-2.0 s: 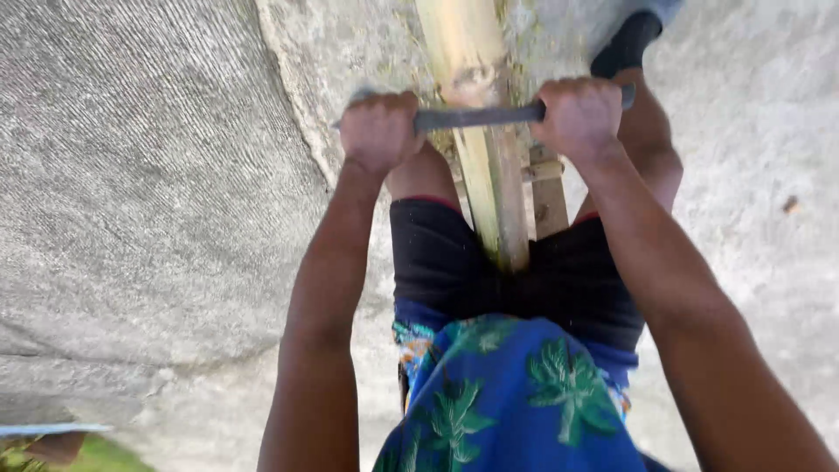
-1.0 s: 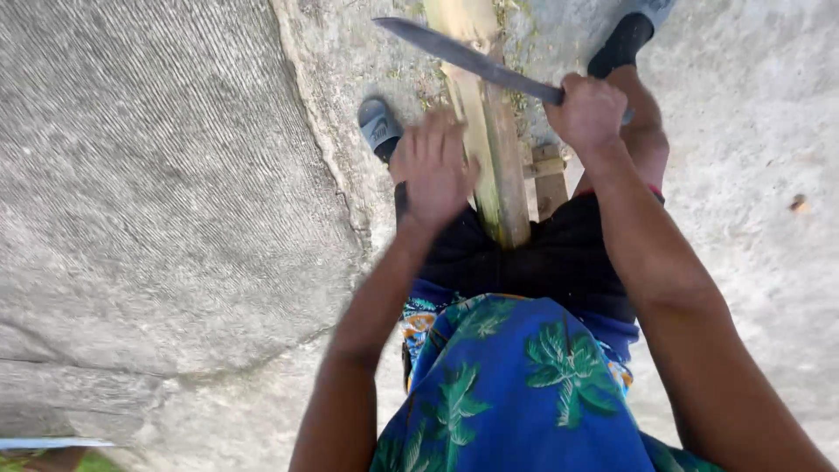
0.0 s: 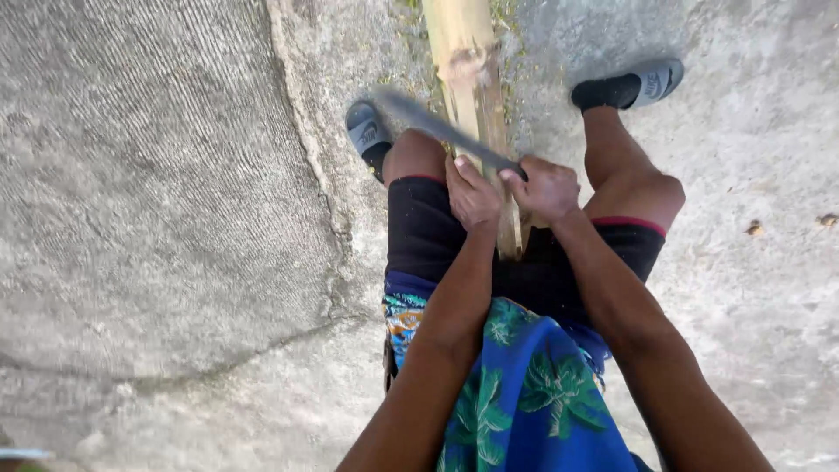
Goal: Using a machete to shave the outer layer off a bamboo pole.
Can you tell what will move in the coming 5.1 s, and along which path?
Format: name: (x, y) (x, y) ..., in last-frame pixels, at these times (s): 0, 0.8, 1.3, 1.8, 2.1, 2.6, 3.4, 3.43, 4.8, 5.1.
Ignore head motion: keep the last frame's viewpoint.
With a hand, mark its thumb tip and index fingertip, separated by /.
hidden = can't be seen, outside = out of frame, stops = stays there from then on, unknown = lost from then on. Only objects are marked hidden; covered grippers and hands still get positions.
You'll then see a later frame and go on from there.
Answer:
long dark machete: (467, 143) (476, 136) (473, 74) (482, 72) (475, 61) (478, 58) (501, 42) (498, 50) (505, 11) outside
thick bamboo pole: (468, 64) (469, 58) (468, 68) (457, 67) (454, 77) (454, 74) (450, 61) (453, 67) stops
left hand: (460, 153)/(448, 149) (455, 159)/(448, 158) (458, 162)/(447, 159) (460, 160)/(449, 154) (461, 160)/(451, 154) (501, 154)/(447, 154) stops
right hand: (511, 160)/(531, 164) (514, 174)/(540, 176) (508, 114)/(542, 118) (516, 121)/(547, 120) (516, 102)/(543, 91) (530, 64)/(559, 66) (566, 35)/(584, 45) (562, 47)/(586, 54) (519, 52)/(541, 67) (525, 26)/(549, 45)

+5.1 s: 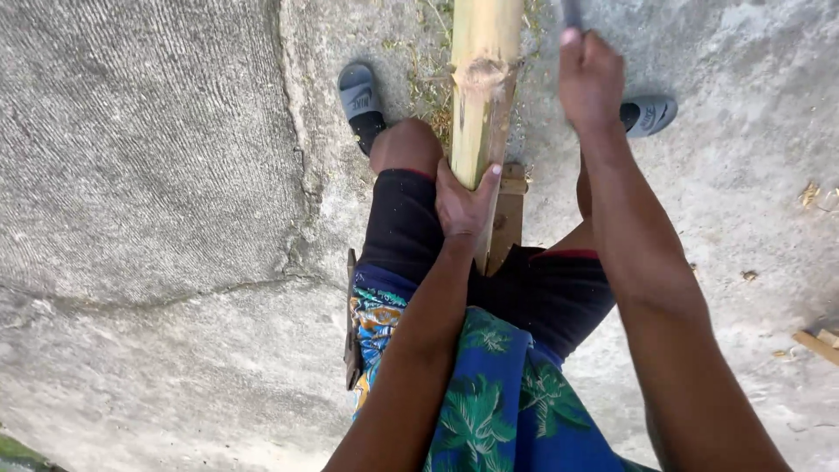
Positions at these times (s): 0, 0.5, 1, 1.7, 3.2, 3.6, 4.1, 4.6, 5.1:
long dark machete: (572, 13) (536, 31) (504, 46) (487, 80) (562, 35) (463, 81) (546, 44) (499, 80) (574, 45)
thick bamboo pole: (485, 72) (480, 65) (481, 69) (489, 100) (487, 74) (484, 81) (484, 86) (488, 91) (490, 77)
right hand: (553, 47)/(570, 72) (565, 51)/(586, 56) (571, 45)/(585, 69) (562, 56)/(573, 62) (540, 61)/(559, 85) (512, 98)/(529, 117) (561, 63)/(578, 73) (544, 88)/(568, 98) (544, 76)/(559, 101)

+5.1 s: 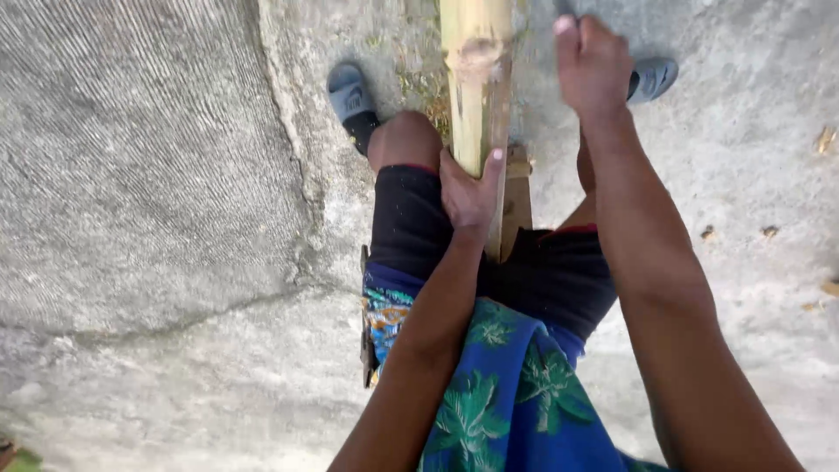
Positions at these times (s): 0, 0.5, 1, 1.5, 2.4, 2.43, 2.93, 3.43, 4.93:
long dark machete: (564, 7) (452, 72) (448, 77) (496, 103) (486, 84) (486, 89) (489, 92) hidden (486, 39)
left hand: (500, 148)/(444, 142) (497, 151)/(440, 145) (488, 144)/(434, 138) (430, 98)/(420, 43) (406, 80)/(389, 65) (409, 80)/(391, 65) (417, 90)/(400, 63) outside (433, 23)/(384, 28)
right hand: (534, 45)/(553, 69) (506, 83)/(526, 101) (489, 109)/(506, 108) (544, 103)/(563, 112) (543, 88)/(546, 87) (542, 88)/(546, 87) (525, 110)/(551, 92) outside/(565, 7) (524, 31)/(568, 46)

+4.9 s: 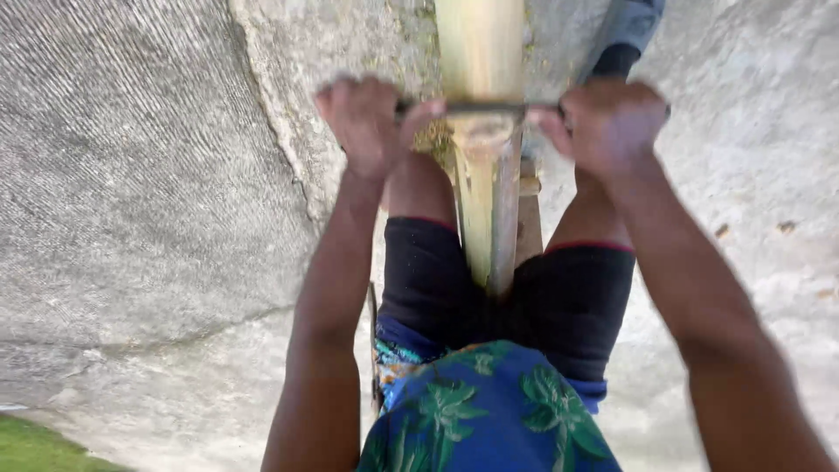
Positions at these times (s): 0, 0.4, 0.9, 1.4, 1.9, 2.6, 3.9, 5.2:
long dark machete: (496, 109) (495, 115) (479, 72) (475, 137) (467, 84) (473, 122) (500, 88) (549, 54)
thick bamboo pole: (485, 131) (485, 131) (485, 131) (485, 131) (485, 131) (485, 131) (485, 131) (505, 117)
left hand: (439, 100)/(389, 100) (436, 112)/(394, 114) (430, 91)/(374, 96) (437, 121)/(382, 138) (428, 97)/(374, 100) (443, 117)/(384, 124) (512, 167)/(517, 159) (551, 248)/(538, 242)
right hand: (535, 101)/(583, 108) (533, 111)/(585, 115) (528, 107)/(570, 108) (520, 115)/(560, 119) (516, 110)/(556, 117) (509, 127)/(554, 134) (555, 119)/(578, 136) (573, 94)/(595, 116)

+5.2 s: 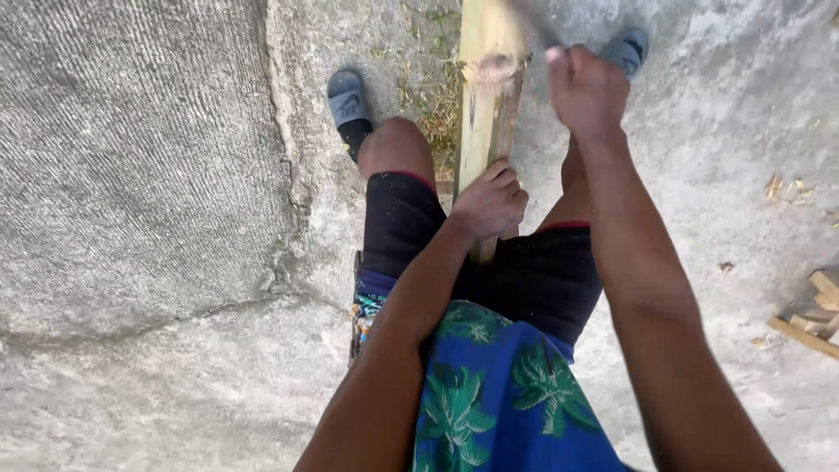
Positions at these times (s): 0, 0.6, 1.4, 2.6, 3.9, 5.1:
long dark machete: (535, 24) (570, 14) (491, 56) (451, 103) (493, 34) (492, 31)
thick bamboo pole: (493, 69) (492, 71) (493, 76) (490, 77) (515, 62) (515, 62)
left hand: (519, 207)/(508, 203) (521, 206)/(509, 202) (518, 214)/(508, 205) (516, 211)/(507, 202) (482, 1)/outside (476, 20)/outside
right hand: (551, 61)/(567, 88) (570, 36)/(582, 57) (532, 67)/(558, 82) (506, 101)/(525, 119) (516, 73)/(530, 101) (521, 75)/(531, 101)

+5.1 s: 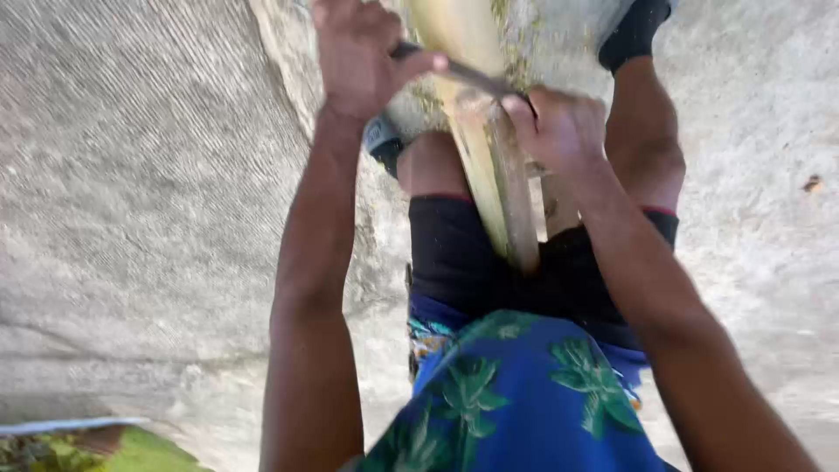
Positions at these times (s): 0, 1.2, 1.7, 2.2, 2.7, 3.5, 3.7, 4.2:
long dark machete: (465, 75) (471, 53) (472, 82) (477, 79) (472, 60) (476, 69) (487, 100) (483, 82)
left hand: (442, 75)/(392, 59) (447, 56)/(396, 33) (447, 66)/(393, 52) (447, 65)/(394, 56) (441, 80)/(393, 75) (441, 64)/(391, 69) (451, 68)/(396, 64) (456, 88)/(403, 87)
right hand: (509, 105)/(533, 121) (512, 86)/(542, 103) (510, 101)/(536, 116) (515, 91)/(546, 104) (517, 102)/(553, 112) (521, 71)/(561, 83) (533, 83)/(567, 94) (527, 103)/(568, 110)

